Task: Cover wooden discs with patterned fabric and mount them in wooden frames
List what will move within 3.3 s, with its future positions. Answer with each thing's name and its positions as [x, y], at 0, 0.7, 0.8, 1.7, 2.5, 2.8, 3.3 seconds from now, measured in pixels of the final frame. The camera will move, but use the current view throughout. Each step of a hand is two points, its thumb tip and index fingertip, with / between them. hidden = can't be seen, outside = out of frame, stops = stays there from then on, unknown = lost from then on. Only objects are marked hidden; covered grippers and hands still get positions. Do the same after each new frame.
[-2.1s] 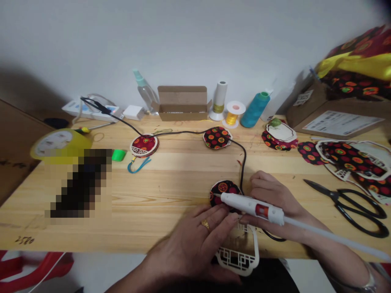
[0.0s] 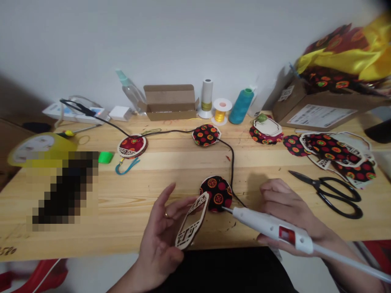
white hot glue gun: [272, 228] [251, 230] [251, 231] [250, 229] [265, 225] [269, 222] [297, 179]
wooden lattice frame: [192, 221] [200, 215] [200, 215] [198, 218] [198, 217] [198, 217] [207, 209]
left hand: [173, 250]/[174, 187] [191, 239]/[180, 182] [193, 237]/[181, 181] [193, 244]/[178, 185] [191, 240]/[178, 185] [191, 240]/[178, 185] [209, 234]/[181, 179]
right hand: [257, 238]/[266, 223] [237, 239]/[251, 225] [236, 239]/[250, 224] [234, 235]/[253, 225] [250, 233]/[265, 224] [253, 228]/[266, 219] [284, 176]/[295, 174]

